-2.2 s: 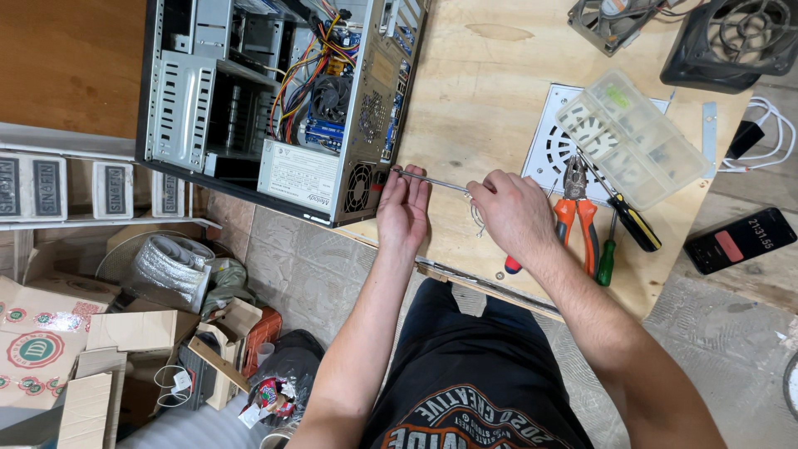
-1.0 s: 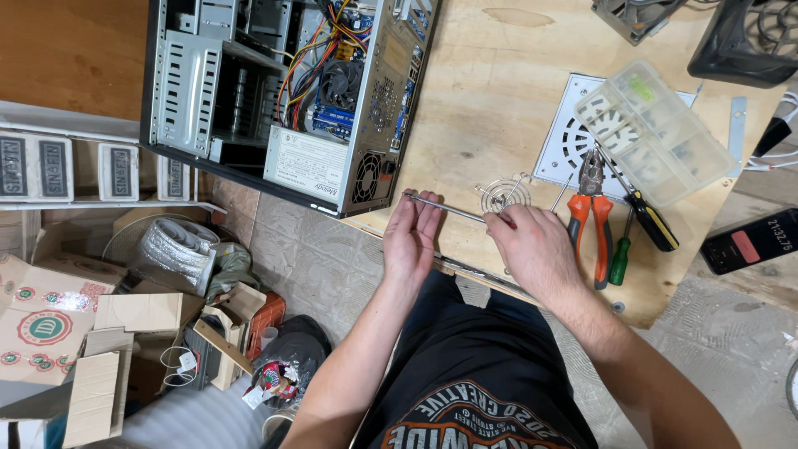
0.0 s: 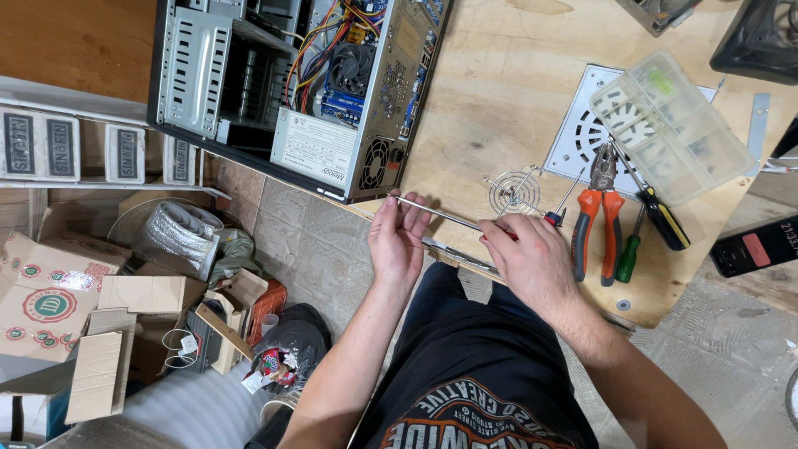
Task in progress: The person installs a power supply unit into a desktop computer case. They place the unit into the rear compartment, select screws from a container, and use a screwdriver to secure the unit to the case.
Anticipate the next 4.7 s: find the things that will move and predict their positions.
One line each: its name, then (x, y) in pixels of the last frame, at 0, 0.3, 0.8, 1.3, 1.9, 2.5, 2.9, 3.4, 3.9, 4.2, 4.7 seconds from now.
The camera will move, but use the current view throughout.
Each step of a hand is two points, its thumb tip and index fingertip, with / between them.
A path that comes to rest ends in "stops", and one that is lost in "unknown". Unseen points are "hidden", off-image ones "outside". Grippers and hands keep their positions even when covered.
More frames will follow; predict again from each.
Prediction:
long screwdriver with translucent red handle: (466, 223) (451, 221) (442, 216) (443, 215) (444, 214) (450, 209) (452, 205) (454, 202) (453, 206) stops
left hand: (392, 200)/(398, 190) (372, 199)/(377, 185) (363, 196)/(369, 182) (368, 198)/(370, 180) (377, 197)/(379, 183) (388, 192)/(393, 183) (395, 192)/(399, 184) (389, 192)/(393, 181) stops
right hand: (486, 238)/(486, 231) (478, 235)/(475, 227) (469, 225)/(463, 219) (466, 226)/(462, 217) (472, 231)/(465, 210) (478, 221)/(475, 204) (490, 224)/(489, 202) (503, 214)/(504, 201) (506, 211)/(502, 203) (505, 216)/(498, 204) (499, 222)/(493, 230)

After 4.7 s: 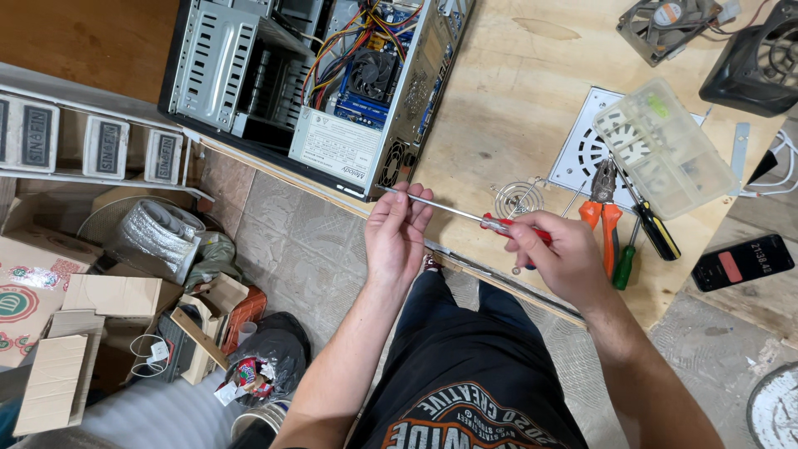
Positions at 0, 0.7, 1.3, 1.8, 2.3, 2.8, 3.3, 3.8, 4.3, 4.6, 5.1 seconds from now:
left hand: (401, 195)/(406, 185) (338, 147)/(330, 143) (354, 120)/(326, 115) stops
right hand: (515, 227)/(508, 235) (503, 217)/(491, 208) (483, 218)/(495, 216) (480, 238)/(464, 212) (471, 232)/(456, 207) (469, 232)/(453, 208) (475, 228)/(457, 210) (471, 233)/(457, 209) (473, 228)/(458, 204) stops

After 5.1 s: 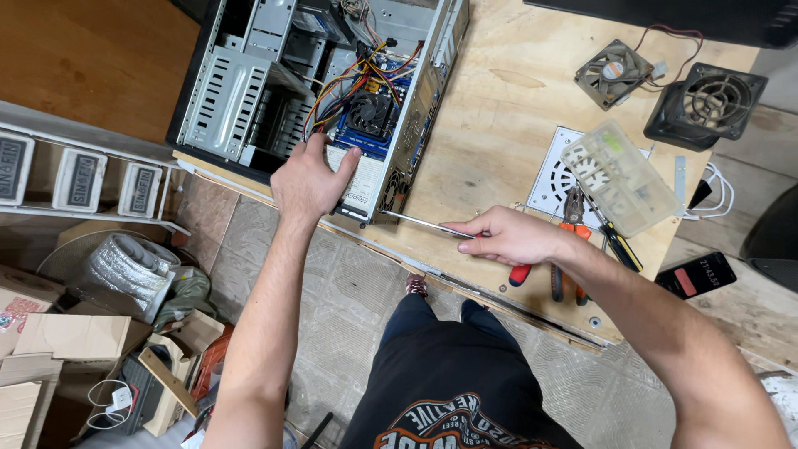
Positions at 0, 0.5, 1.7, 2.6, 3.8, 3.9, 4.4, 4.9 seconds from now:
long screwdriver with translucent red handle: (450, 231) (453, 225) (453, 223) (455, 228) (460, 197) (475, 204) (478, 212) (473, 227)
left hand: (358, 150)/(330, 147) (359, 149)/(330, 146) (357, 148)/(328, 148) (358, 148)/(330, 147) (356, 148)/(327, 143) (356, 152)/(324, 133) (466, 242)/(466, 223) (467, 237)/(472, 229)
right hand: (467, 246)/(449, 225) (470, 245)/(448, 225) (470, 242)/(448, 221) (468, 245)/(438, 229) (474, 214)/(458, 188) (478, 220)/(469, 190) (460, 264)/(474, 233) (457, 277)/(475, 258)

